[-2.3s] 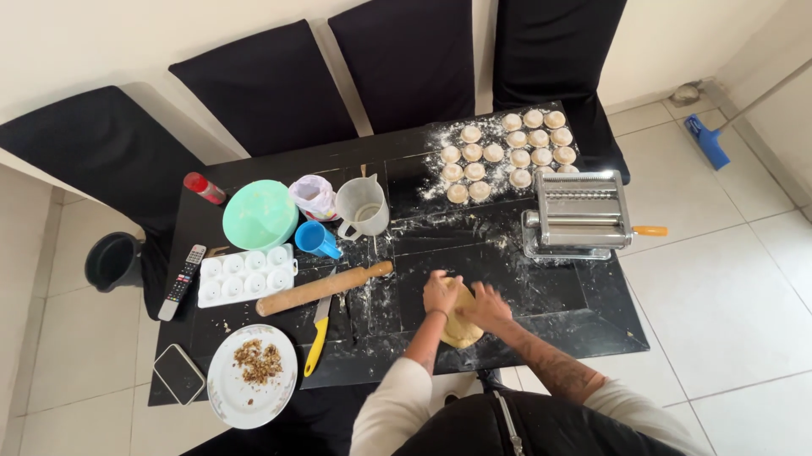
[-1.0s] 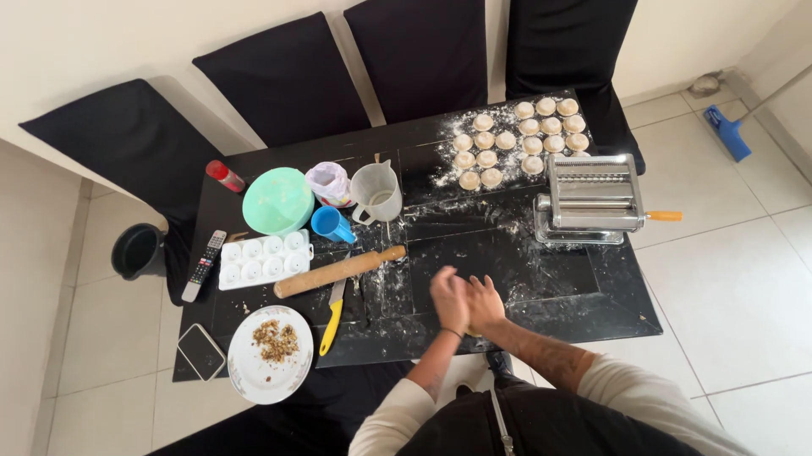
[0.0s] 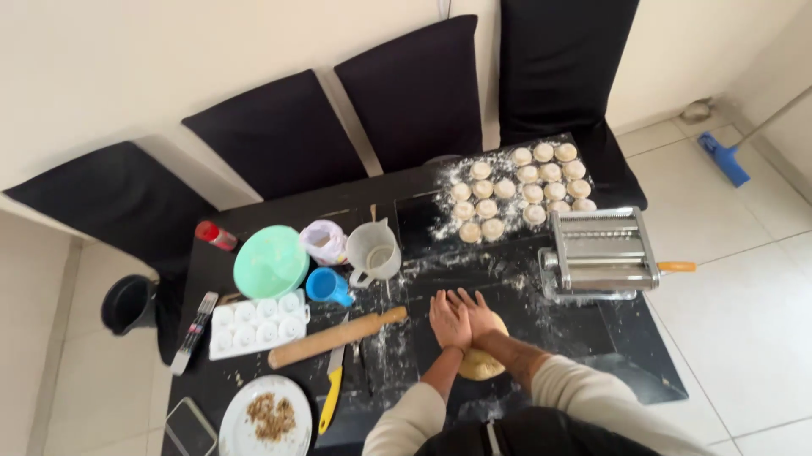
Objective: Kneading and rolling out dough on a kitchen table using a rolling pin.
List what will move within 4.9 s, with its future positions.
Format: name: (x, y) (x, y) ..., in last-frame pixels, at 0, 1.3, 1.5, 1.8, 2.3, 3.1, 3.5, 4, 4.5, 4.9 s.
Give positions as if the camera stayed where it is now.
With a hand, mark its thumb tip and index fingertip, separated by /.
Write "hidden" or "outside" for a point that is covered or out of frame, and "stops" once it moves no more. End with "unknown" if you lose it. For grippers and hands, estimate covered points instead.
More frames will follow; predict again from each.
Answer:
large lump of yellow dough: (481, 348) (489, 361) (490, 363) (492, 342) (486, 323) (475, 331) (469, 336) (471, 318) (479, 317) (484, 325)
left hand: (463, 304)/(443, 288) (478, 343)/(478, 330) (479, 333)/(480, 322) (470, 311)/(464, 296) (468, 290)/(458, 281) (496, 308)/(485, 298) (487, 305)/(480, 297) (484, 281)/(473, 257) (486, 268)/(482, 278) (504, 307)/(501, 312)
right hand: (453, 332)/(440, 295) (478, 342)/(477, 332) (480, 336)/(481, 327) (471, 307)/(470, 294) (470, 286)/(473, 277) (490, 288)/(489, 292) (483, 284)/(490, 280) (483, 274)/(482, 285) (493, 275)/(488, 290) (501, 284)/(504, 284)

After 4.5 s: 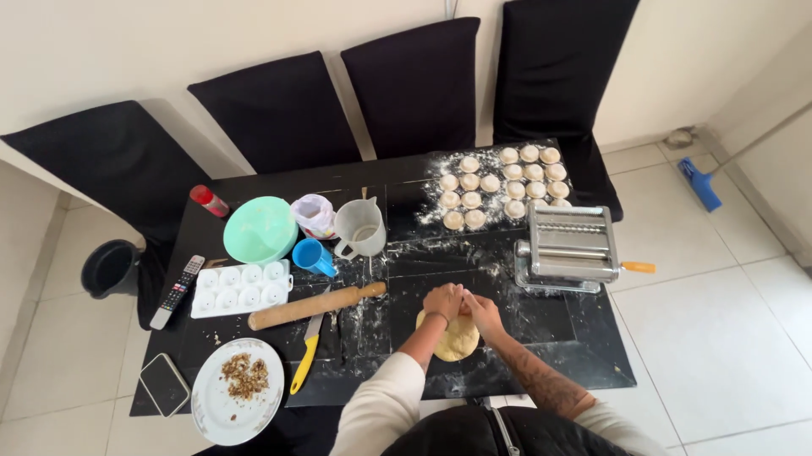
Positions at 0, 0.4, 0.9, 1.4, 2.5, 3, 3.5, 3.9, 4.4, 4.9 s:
large lump of yellow dough: (449, 332) (452, 340) (443, 339) (439, 329) (447, 335) (446, 336) (440, 319) (433, 325) (441, 332) (437, 335)
left hand: (461, 284)/(456, 294) (473, 324)/(469, 328) (471, 322)/(466, 304) (457, 290)/(454, 277) (465, 329)/(465, 325) (469, 313)/(471, 300) (432, 278)/(425, 269) (438, 290)/(420, 291) (455, 298)/(434, 298) (408, 286)/(415, 281)
right hand: (467, 292)/(461, 306) (474, 301)/(476, 302) (452, 300)/(456, 296) (465, 310)/(473, 302) (491, 315)/(487, 315) (479, 311)/(480, 313) (443, 318)/(464, 312) (437, 329)/(456, 321) (454, 281)/(458, 275) (420, 283)/(427, 294)

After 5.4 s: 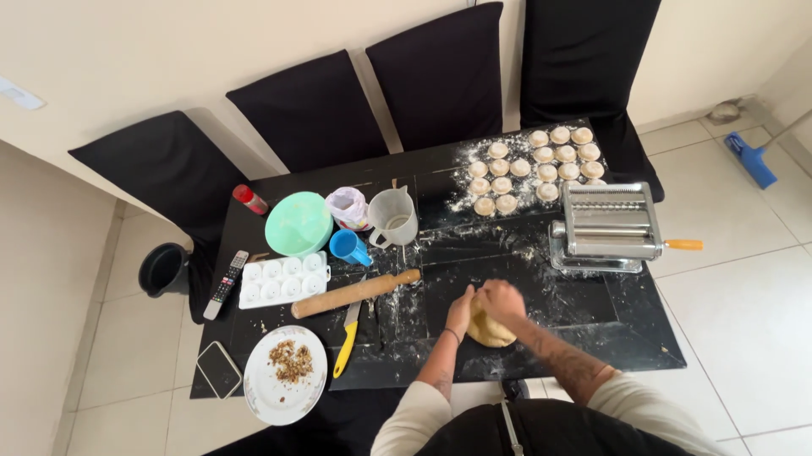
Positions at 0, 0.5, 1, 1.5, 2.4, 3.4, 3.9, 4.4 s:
large lump of yellow dough: (490, 322) (490, 327) (495, 326) (498, 311) (499, 309) (496, 326) (488, 303) (488, 297)
left hand: (466, 285)/(480, 293) (483, 282)/(476, 279) (512, 303)/(511, 293) (492, 262)/(495, 260) (484, 280)/(486, 287) (507, 308)/(505, 291) (483, 267)/(477, 254) (471, 257)/(477, 267)
right hand: (477, 288)/(483, 290) (481, 318)/(486, 312) (488, 324)/(489, 316) (473, 295)/(472, 265) (485, 277)/(489, 274) (488, 322)/(490, 310) (471, 288)/(470, 267) (476, 276)/(476, 271)

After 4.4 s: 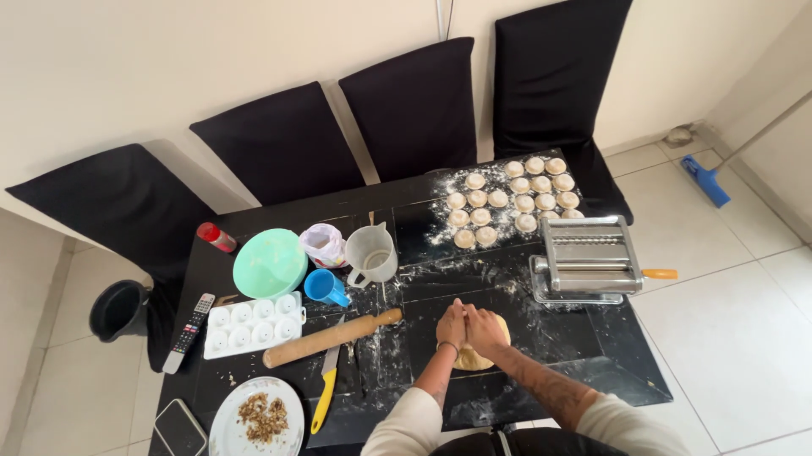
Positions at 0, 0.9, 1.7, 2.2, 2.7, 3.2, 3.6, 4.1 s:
left hand: (458, 300)/(465, 308) (491, 323)/(485, 314) (482, 300)/(473, 290) (502, 278)/(490, 269) (534, 322)/(513, 332) (520, 351)/(516, 340) (529, 343)/(519, 336) (531, 326)/(523, 317)
right hand: (465, 319)/(464, 315) (492, 312)/(494, 314) (494, 305)/(498, 306) (504, 317)/(502, 310) (532, 319)/(525, 323) (524, 320)/(517, 321) (522, 314)/(517, 316) (537, 326)/(531, 331)

